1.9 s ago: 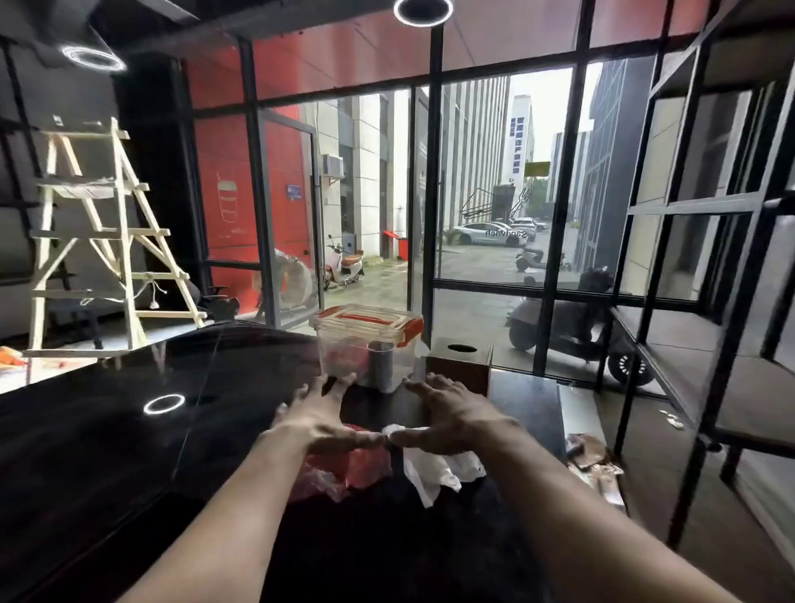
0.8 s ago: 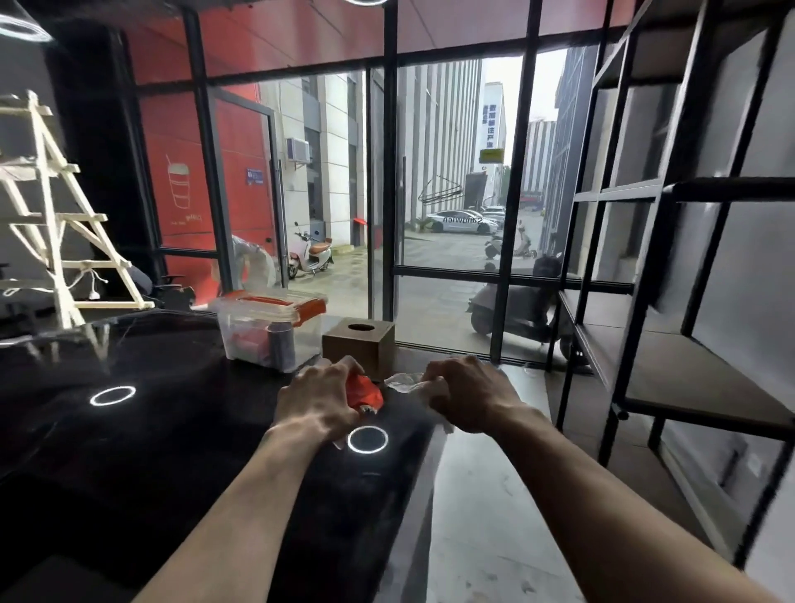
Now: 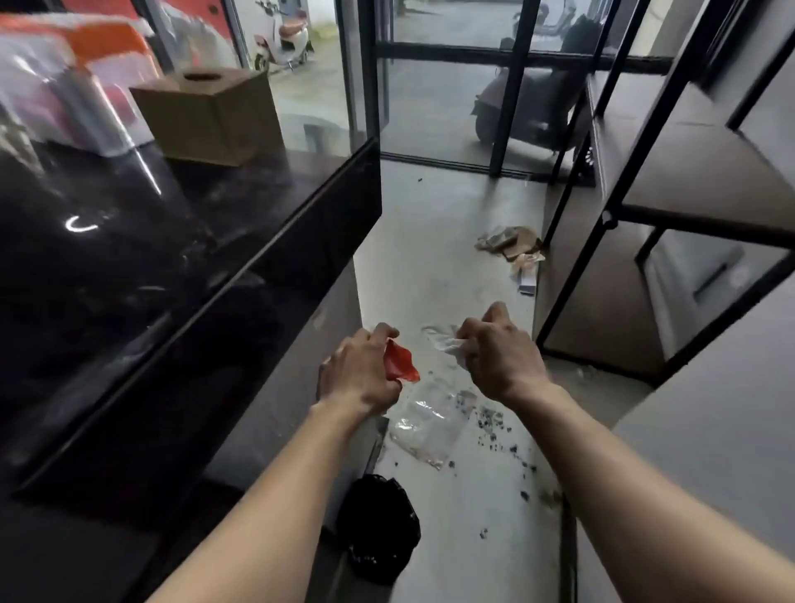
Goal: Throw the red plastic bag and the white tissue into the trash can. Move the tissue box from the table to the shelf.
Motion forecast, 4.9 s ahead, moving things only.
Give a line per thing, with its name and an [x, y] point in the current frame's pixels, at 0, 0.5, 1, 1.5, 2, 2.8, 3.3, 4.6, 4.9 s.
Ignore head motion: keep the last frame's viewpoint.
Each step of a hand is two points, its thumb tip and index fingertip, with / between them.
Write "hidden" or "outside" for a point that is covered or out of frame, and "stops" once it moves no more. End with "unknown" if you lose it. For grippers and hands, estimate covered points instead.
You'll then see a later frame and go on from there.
red plastic bag: [399, 362] [392, 484] [377, 504] hidden hidden hidden hidden hidden hidden
crumpled white tissue: [446, 341] [424, 471] [398, 503] [382, 485] hidden hidden hidden hidden hidden
wooden tissue box: [211, 116] [211, 116] [211, 116] [211, 116] [211, 116] [211, 116] [211, 116] [230, 108] [367, 112]
left hand: [396, 381]/[398, 332] [388, 499]/[385, 469] [372, 520]/[363, 480] [373, 518]/[364, 479] [430, 441]/[409, 387] [477, 474]/[450, 325] outside [163, 58]/[178, 73] [315, 54]/[312, 73]
right hand: [462, 347]/[460, 334] [439, 480]/[436, 471] [416, 514]/[410, 496] [396, 521]/[404, 488] [444, 445]/[462, 406] [511, 449]/[556, 361] [131, 249]/[222, 202] [206, 75]/[247, 72] [371, 68]/[405, 70]

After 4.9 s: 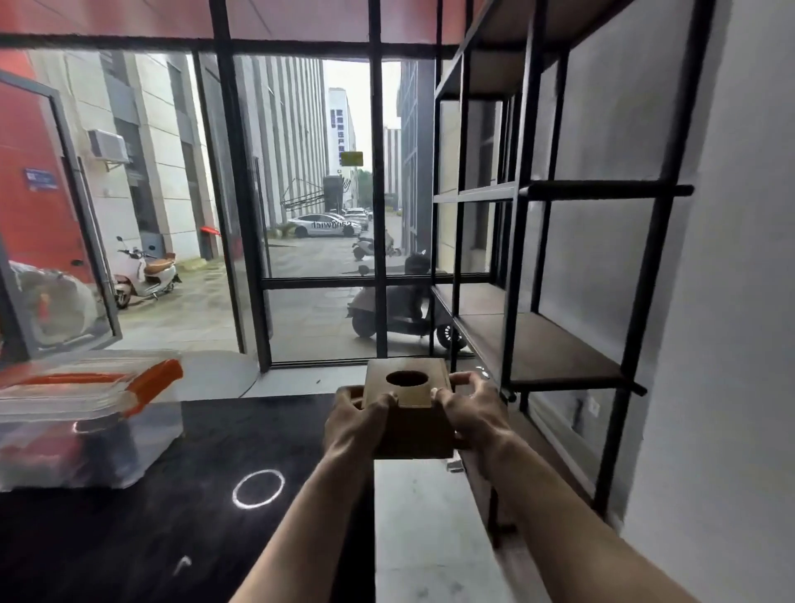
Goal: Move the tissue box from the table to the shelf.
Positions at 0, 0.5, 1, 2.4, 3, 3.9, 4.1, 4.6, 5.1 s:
wooden tissue box: [407, 405] [584, 406] [513, 356] [422, 279] [484, 301] [486, 321] stops
left hand: [396, 391]/[374, 392] [587, 391]/[556, 388] [515, 342]/[494, 345] [420, 272]/[415, 273] [478, 295]/[480, 296] [480, 316]/[484, 317] [479, 310]/[483, 312] [465, 293]/[480, 287] [439, 283]/[457, 274]
right hand: [428, 390]/[439, 382] [612, 388]/[619, 383] [525, 344]/[530, 340] [429, 276]/[432, 276] [486, 299]/[491, 299] [482, 316]/[492, 320] [481, 310]/[495, 316] [467, 297]/[485, 296] [440, 286]/[458, 284]

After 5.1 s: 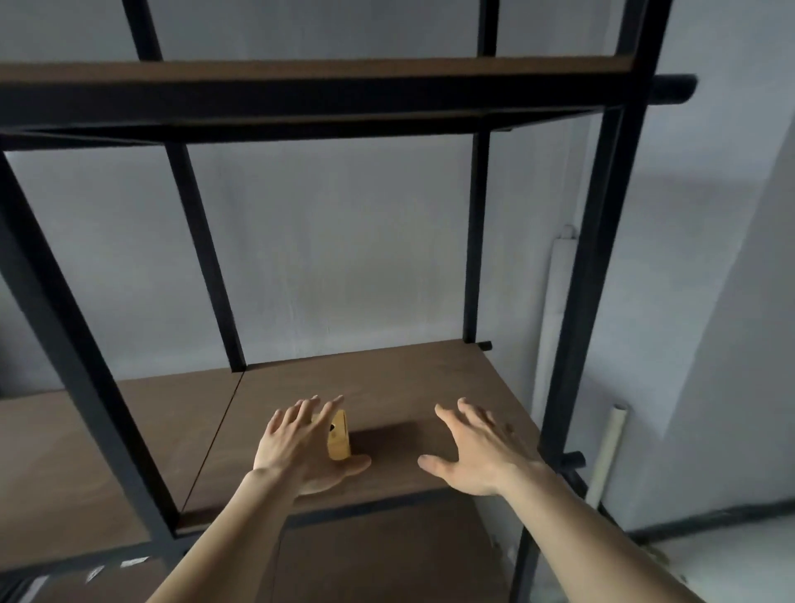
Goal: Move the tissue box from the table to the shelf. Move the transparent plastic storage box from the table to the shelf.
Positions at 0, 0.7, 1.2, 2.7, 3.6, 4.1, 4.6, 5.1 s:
transparent storage box with orange handle: hidden hidden hidden hidden outside [656, 490] [461, 424] [417, 398]
left hand: [370, 459]/[343, 389] outside unknown
right hand: [420, 456]/[436, 400] outside unknown

